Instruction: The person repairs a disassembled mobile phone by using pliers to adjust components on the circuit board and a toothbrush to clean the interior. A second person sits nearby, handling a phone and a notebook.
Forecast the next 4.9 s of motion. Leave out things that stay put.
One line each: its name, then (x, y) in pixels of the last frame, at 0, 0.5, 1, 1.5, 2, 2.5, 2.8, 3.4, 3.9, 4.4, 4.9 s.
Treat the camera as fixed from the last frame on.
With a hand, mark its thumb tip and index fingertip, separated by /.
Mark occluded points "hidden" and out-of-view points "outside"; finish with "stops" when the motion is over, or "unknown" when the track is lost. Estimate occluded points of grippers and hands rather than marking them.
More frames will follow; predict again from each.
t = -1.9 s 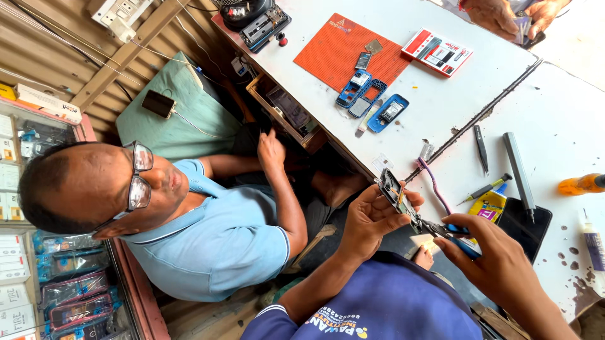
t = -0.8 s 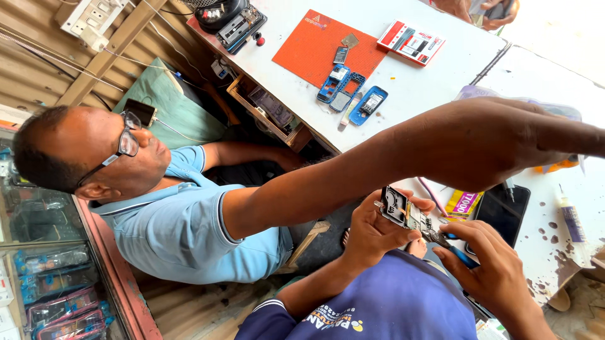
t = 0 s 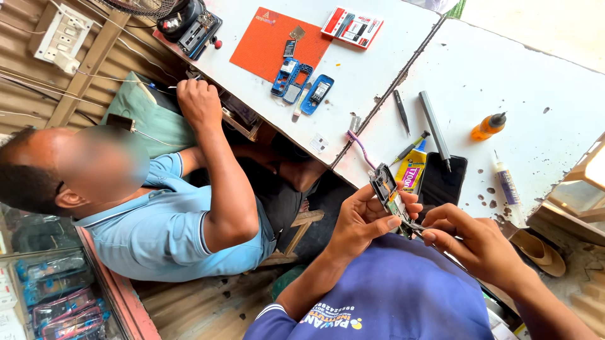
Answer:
phone circuit board with black frame: (391, 198) (401, 202) (396, 195) (367, 185) (374, 186) (380, 185) (387, 188) (385, 184) (397, 185) (398, 193) (388, 185)
blue-handled pliers: (423, 231) (433, 228) (440, 221) (424, 220) (426, 222) (423, 225) (418, 221) (435, 226) (432, 226) (423, 223) (443, 223)
left hand: (395, 220)/(400, 186) (408, 223)/(409, 189) (399, 215)/(404, 185) (381, 204)/(368, 167) (384, 206)/(378, 167) (385, 212)/(389, 167) (386, 216)/(400, 173) (392, 211)/(392, 165) (393, 213)/(406, 172) (393, 219)/(409, 182) (393, 210)/(401, 168)
right hand: (428, 235)/(429, 222) (437, 228)/(437, 218) (441, 228)/(434, 215) (412, 227)/(425, 202) (412, 227)/(420, 203) (413, 235)/(415, 213) (425, 217)/(419, 216) (421, 234)/(434, 203) (422, 237)/(426, 216) (432, 219)/(430, 219) (435, 237)/(444, 203)

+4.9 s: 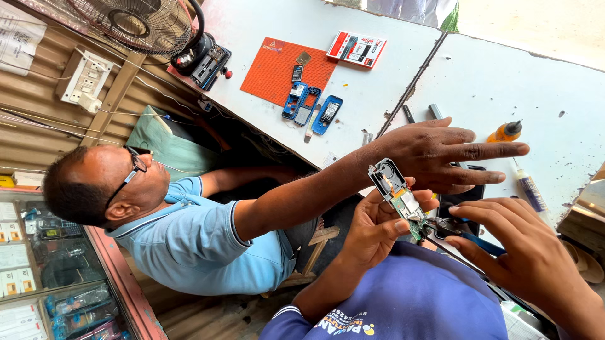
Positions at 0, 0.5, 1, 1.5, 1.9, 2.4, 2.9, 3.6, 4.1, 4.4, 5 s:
phone circuit board with black frame: (399, 196) (411, 195) (413, 197) (418, 193) (427, 184) (409, 225) (405, 225) (411, 230) (407, 220) (405, 226) (414, 217)
blue-handled pliers: (458, 231) (462, 230) (455, 230) (462, 223) (450, 221) (458, 231) (447, 226) (451, 225) (432, 216) (429, 215) (437, 224)
left hand: (406, 222)/(410, 180) (413, 222)/(422, 179) (412, 229)/(425, 194) (410, 219)/(417, 177) (430, 225)/(435, 207) (390, 207)/(402, 175) (396, 202)/(406, 183) (412, 218)/(418, 194) (403, 198)/(419, 193) (404, 194)/(426, 201) (409, 205)/(420, 187)
right hand: (451, 246)/(457, 212) (450, 243)/(457, 212) (451, 247)/(450, 224) (452, 234)/(454, 218) (459, 223)/(457, 223) (448, 240)/(455, 213) (433, 236)/(441, 207) (440, 236)/(448, 211) (431, 225)/(441, 210) (431, 221)/(437, 204) (427, 227)/(437, 202)

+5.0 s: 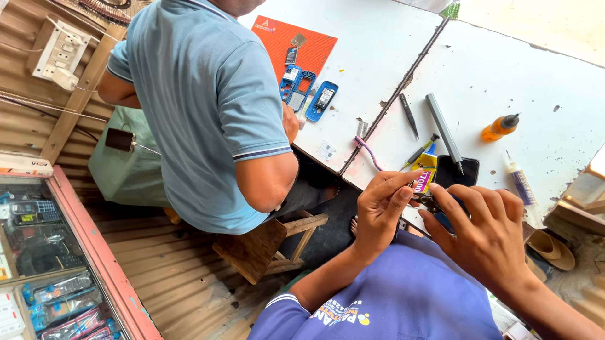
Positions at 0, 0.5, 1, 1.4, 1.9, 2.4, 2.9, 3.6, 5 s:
phone circuit board with black frame: (413, 202) (414, 199) (407, 194) (399, 198) (395, 202) (393, 202) (389, 195) (391, 194) (354, 179)
blue-handled pliers: (435, 209) (434, 202) (435, 193) (434, 192) (433, 191) (431, 188) (430, 190) (431, 190) (454, 189)
left hand: (408, 189)/(418, 172) (410, 185)/(421, 171) (402, 176)/(412, 166) (397, 173)/(410, 169) (394, 171)/(409, 167) (391, 168)/(406, 163) (383, 165)/(403, 163) (384, 162)/(408, 161) (336, 151)/(355, 147)
right hand: (424, 213)/(435, 187) (432, 214)/(440, 190) (427, 197)/(426, 177) (432, 192)/(423, 175) (441, 191)/(419, 170) (441, 190)/(417, 170) (437, 196)/(416, 175) (430, 198)/(421, 175) (443, 189)/(451, 175)

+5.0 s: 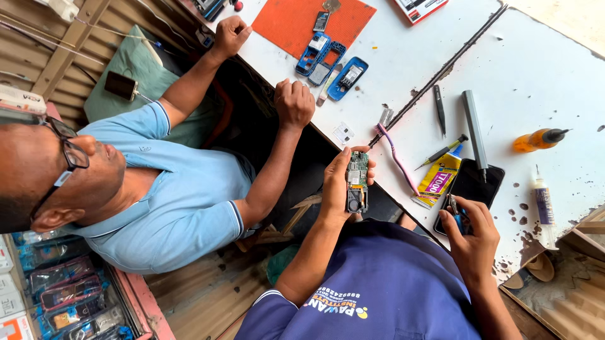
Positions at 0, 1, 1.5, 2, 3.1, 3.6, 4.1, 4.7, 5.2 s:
phone circuit board with black frame: (357, 183) (317, 237) (310, 261) (310, 267) (323, 253) (417, 193) (549, 166) (569, 159) (564, 179)
blue-handled pliers: (458, 215) (459, 213) hidden hidden (387, 239) (444, 197) (508, 181) (595, 160) hidden
left hand: (345, 150)/(367, 149) (299, 213)/(316, 206) (294, 236)/(310, 231) (292, 240)/(309, 235) (306, 229)/(325, 222) (322, 224)/(329, 217) (306, 184)/(312, 186) (302, 172)/(302, 161) (312, 238)/(310, 237)

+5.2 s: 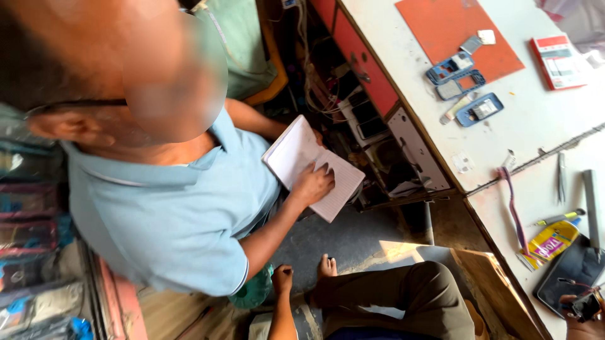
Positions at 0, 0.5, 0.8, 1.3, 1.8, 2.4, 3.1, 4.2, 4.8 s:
phone circuit board with black frame: (590, 304) hidden hidden hidden outside outside outside outside outside
left hand: (299, 256)/(297, 253) (305, 329)/(300, 329) outside outside outside outside outside outside outside
right hand: (584, 283)/outside (541, 285)/(550, 271) outside outside outside outside outside outside outside

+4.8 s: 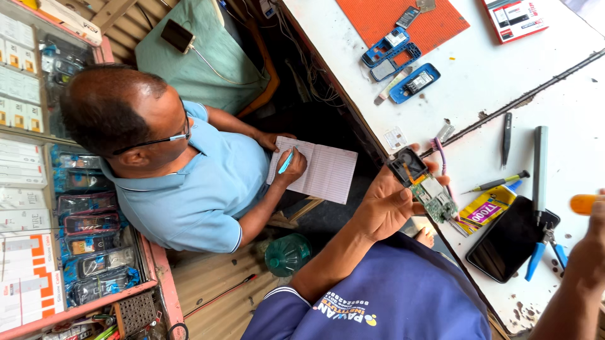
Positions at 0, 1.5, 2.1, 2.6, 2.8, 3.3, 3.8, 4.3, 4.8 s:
phone circuit board with black frame: (423, 186) (434, 191) (400, 179) (399, 186) (393, 180) (410, 191) (405, 190) stops
orange bottle with black nozzle: (588, 204) (542, 251) (585, 205) stops
pink and purple toothbrush: (444, 165) (444, 165) (444, 165) (430, 173) (458, 198) (435, 222) (428, 224) (427, 224) (424, 222)
left hand: (409, 193)/(413, 152) (444, 215)/(422, 156) (414, 196)/(388, 148) (413, 203)/(386, 158) (409, 194)/(380, 153) (426, 202)/(404, 168) (421, 198)/(403, 170) stops
right hand: (595, 208)/(589, 202) (524, 263)/(566, 257) (577, 217)/outside (438, 196)/(445, 177) (468, 218)/(476, 200) (451, 244)/(448, 218) stops

